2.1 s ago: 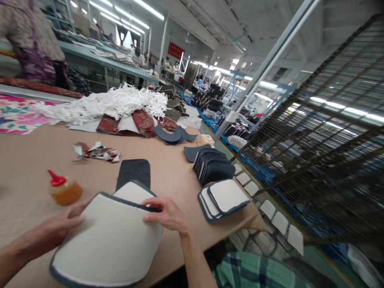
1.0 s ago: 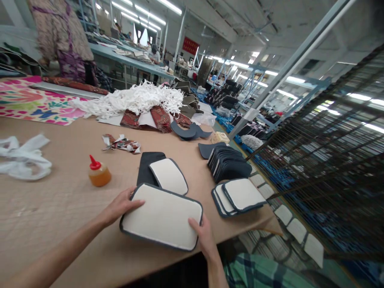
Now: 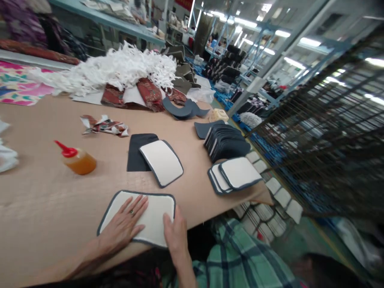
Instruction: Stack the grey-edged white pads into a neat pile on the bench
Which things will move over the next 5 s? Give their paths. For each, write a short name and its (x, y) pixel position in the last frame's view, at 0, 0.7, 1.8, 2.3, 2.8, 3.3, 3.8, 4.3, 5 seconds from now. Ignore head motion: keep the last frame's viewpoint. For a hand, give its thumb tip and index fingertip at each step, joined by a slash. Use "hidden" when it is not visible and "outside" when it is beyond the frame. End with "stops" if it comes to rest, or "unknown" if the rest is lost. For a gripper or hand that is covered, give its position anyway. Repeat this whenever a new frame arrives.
grey-edged white pad: (161, 162) (161, 162) (161, 162) (161, 163) (157, 192) (167, 179) (160, 173) (156, 193) (149, 224)
left hand: (141, 224)/(149, 206) (157, 226)/(169, 210) (140, 218)/(144, 199) (133, 206)/(132, 189) (145, 182)/(152, 180) (150, 171)/(143, 161) (143, 160)/(143, 159) (105, 211)/(104, 200) (153, 226)/(163, 205)
right hand: (165, 216)/(167, 206) (176, 218)/(177, 209) unknown

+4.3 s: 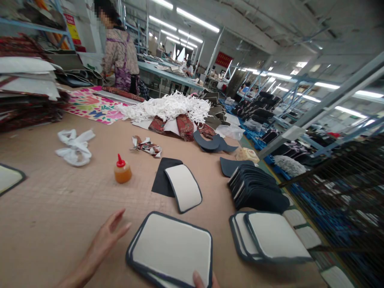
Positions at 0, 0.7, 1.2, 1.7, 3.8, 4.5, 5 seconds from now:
grey-edged white pad: (184, 225) (172, 253) (168, 249) (136, 268) stops
grey-edged white pad: (184, 187) (184, 187) (184, 187) (184, 187) (184, 187) (184, 189) (181, 244)
left hand: (133, 223)/(134, 211) (163, 261)/(179, 239) (156, 247)/(168, 226) (162, 254)/(175, 233) unknown

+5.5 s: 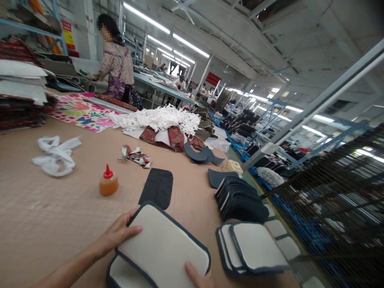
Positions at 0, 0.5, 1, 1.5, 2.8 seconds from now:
grey-edged white pad: (163, 248) (167, 251) (156, 256) (161, 254) (162, 270)
left hand: (147, 230)/(152, 216) (149, 223)/(155, 215) (143, 227)/(149, 221) (135, 246)/(149, 217) (149, 271)/(165, 248)

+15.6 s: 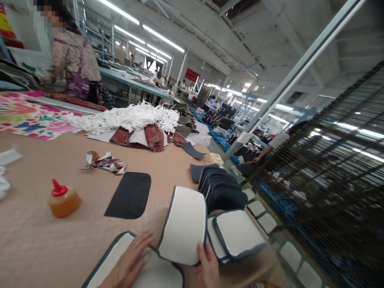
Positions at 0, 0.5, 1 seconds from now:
grey-edged white pad: (184, 226) (166, 211) (169, 205)
left hand: (146, 257)/(155, 238) (148, 223)/(145, 221) (155, 215)/(151, 213)
right hand: (200, 243)/(196, 234) (182, 222)/(182, 215) (180, 216)/(185, 204)

